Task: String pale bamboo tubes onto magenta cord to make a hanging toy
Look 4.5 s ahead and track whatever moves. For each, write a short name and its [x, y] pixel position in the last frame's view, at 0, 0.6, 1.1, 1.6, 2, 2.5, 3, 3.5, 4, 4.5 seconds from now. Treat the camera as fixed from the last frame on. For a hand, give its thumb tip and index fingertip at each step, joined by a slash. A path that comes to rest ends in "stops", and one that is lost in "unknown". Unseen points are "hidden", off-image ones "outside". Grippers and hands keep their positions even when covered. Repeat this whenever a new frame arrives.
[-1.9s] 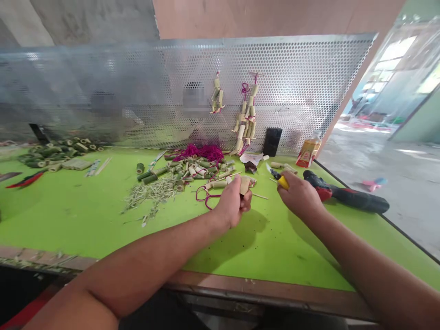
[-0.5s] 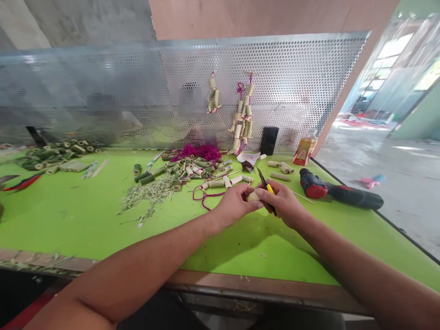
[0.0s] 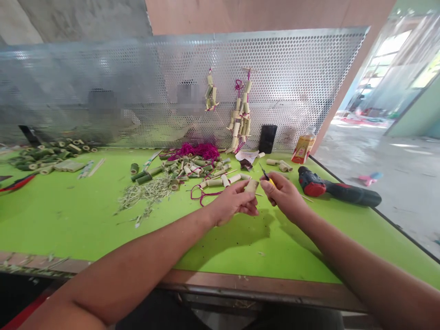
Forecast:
yellow utility knife: [272, 186] [270, 196] [272, 194] [285, 183] [272, 197] [274, 191] [290, 178] [289, 191] [300, 202] [300, 202]
pale bamboo tube: [251, 187] [245, 184] [247, 184] [246, 185] [246, 184] [246, 185] [250, 186] [240, 180] [243, 193] [248, 213]
magenta cord length: [201, 194] [201, 194] [201, 194] [201, 194] [201, 194] [201, 194] [201, 194] [204, 211] [211, 220] [210, 222]
left hand: [258, 196]/[258, 185] [251, 191]/[251, 179] [255, 193]/[252, 181] [252, 193]/[250, 181] [253, 193]/[250, 180] [253, 194]/[252, 184] [254, 197]/[256, 181] [243, 186]/[247, 172] [247, 207]/[251, 192] [245, 228]/[254, 212]
right hand: [260, 184]/[260, 185] [271, 196]/[264, 193] [270, 196]/[265, 195] [283, 185]/[278, 177] [271, 196]/[264, 192] [276, 190]/[270, 188] [278, 176]/[284, 172] [280, 186]/[278, 182] [263, 189]/[260, 187] [256, 198]/[251, 197]

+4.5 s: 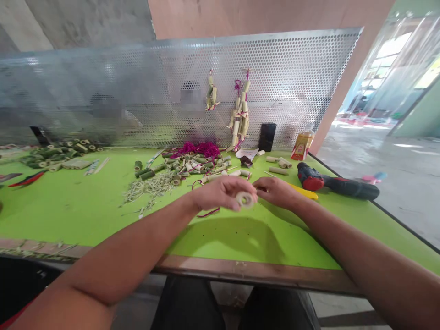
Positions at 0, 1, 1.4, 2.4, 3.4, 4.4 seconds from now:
pale bamboo tube: [245, 199] [217, 161] [215, 159] [224, 168] [230, 177] [220, 169]
magenta cord length: [210, 211] [218, 189] [227, 192] [235, 196] [243, 191] [235, 187]
left hand: [242, 211]/[251, 199] [219, 164]/[218, 158] [217, 160]/[216, 153] [224, 171]/[223, 164] [246, 186]/[236, 182] [238, 178]/[233, 173]
right hand: [255, 192]/[251, 191] [230, 183]/[231, 188] [242, 176]/[242, 175] [251, 221]/[251, 219] [248, 186]/[247, 183] [239, 200]/[234, 195]

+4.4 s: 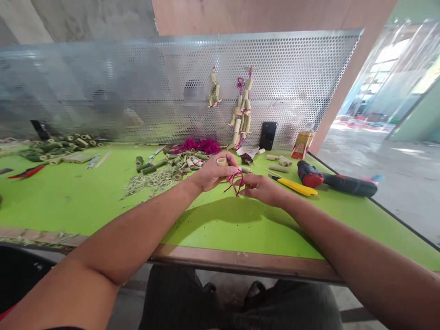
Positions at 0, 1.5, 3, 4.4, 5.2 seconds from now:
pale bamboo tube: [222, 162] [225, 171] [221, 169] [215, 168] [220, 172]
magenta cord length: [236, 182] [233, 192] [235, 200] [232, 186] [233, 184]
left hand: [239, 171]/[235, 167] [239, 188]/[240, 178] [231, 178]/[238, 175] [223, 179]/[221, 174] [227, 186]/[226, 182]
right hand: [240, 193]/[234, 189] [241, 193]/[238, 188] [236, 183]/[235, 188] [253, 177]/[256, 174] [269, 175]/[259, 165]

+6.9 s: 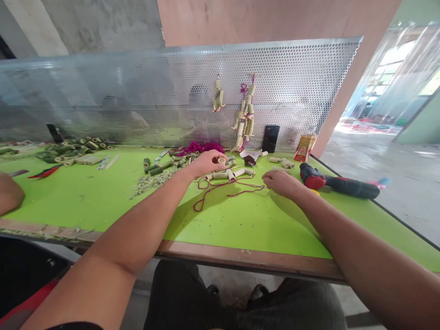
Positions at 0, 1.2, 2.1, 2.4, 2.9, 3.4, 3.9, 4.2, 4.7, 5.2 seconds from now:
pale bamboo tube: [221, 161] [224, 166] [224, 178] [229, 175] [230, 171] [234, 173] [236, 173] [236, 173] [241, 177] [239, 180]
magenta cord length: [223, 186] [219, 187] [217, 189] [221, 188] [231, 189] [239, 191] [240, 194] [241, 191] [243, 191] [245, 192]
left hand: [225, 167]/[226, 160] [226, 171]/[231, 160] [224, 189]/[222, 189] [236, 185]/[235, 187] [237, 184]/[242, 175] [243, 183]/[248, 170] [237, 183]/[247, 153] [241, 170]/[244, 152] [243, 185]/[249, 169] [241, 185]/[250, 168]
right hand: [263, 178]/[262, 183] [245, 186]/[245, 191] [245, 188]/[242, 187] [240, 193]/[236, 166] [245, 185]/[243, 176] [245, 181]/[248, 182] [253, 172]/[255, 174] [256, 168]/[259, 171] [254, 171]/[257, 174] [250, 173]/[255, 177]

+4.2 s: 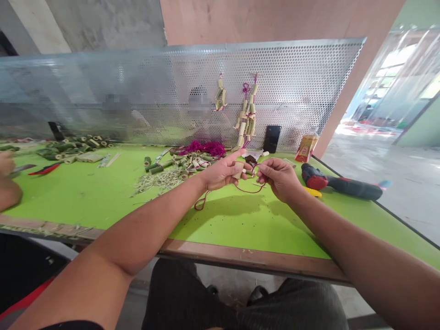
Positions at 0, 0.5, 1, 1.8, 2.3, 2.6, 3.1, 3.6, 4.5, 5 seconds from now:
pale bamboo tube: [238, 171] [243, 176] [241, 179] [242, 180] [239, 183] [237, 181] [229, 175] [240, 178] [239, 181] [244, 183]
magenta cord length: [243, 190] [245, 190] [247, 191] [247, 192] [248, 193] [245, 191] [234, 186] [239, 189] [241, 189] [246, 196]
long thin bamboo stick: hidden hidden hidden hidden hidden hidden [282, 177] [282, 174] [283, 164] [265, 180]
left hand: [243, 169]/[246, 151] [245, 183]/[251, 168] [243, 183]/[253, 167] [244, 187]/[253, 172] [244, 186]/[244, 180] [244, 183]/[241, 180] [237, 174]/[233, 173] [247, 176]/[242, 176] [246, 175]/[240, 176] [246, 191]/[248, 184]
right hand: [259, 167]/[261, 170] [257, 169]/[259, 173] [253, 172]/[257, 176] [249, 176]/[251, 180] [249, 178]/[252, 180] [268, 159]/[265, 161] [287, 171]/[284, 172] unknown

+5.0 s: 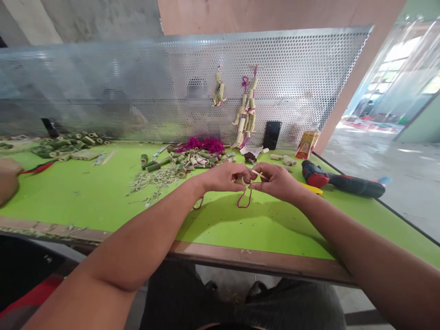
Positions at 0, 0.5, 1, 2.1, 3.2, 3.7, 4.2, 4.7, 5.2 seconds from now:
pale bamboo tube: [243, 182] [246, 181] [243, 181] [244, 184] [240, 180] [237, 172] [242, 161] [235, 152] [235, 152]
magenta cord length: [244, 194] [244, 194] [241, 194] [237, 194] [239, 190] [239, 187] [232, 171] [230, 168] [228, 165]
long thin bamboo stick: [265, 178] [281, 166] [305, 151] [284, 165] [285, 161] [306, 157] [279, 173] [303, 159] [288, 166]
left hand: [245, 190]/[247, 182] [246, 188]/[257, 181] [243, 186]/[252, 178] [241, 187]/[254, 182] [246, 184]/[247, 180] [247, 178]/[243, 177] [240, 150]/[241, 156] [229, 145]/[233, 149] [228, 142]/[232, 148]
right hand: [249, 186]/[252, 180] [272, 155]/[271, 162] [323, 133]/[309, 149] [284, 160]/[278, 170] [291, 152]/[286, 160] [315, 139]/[306, 156] [281, 152]/[273, 168] [326, 141]/[307, 158] [289, 167]/[283, 169]

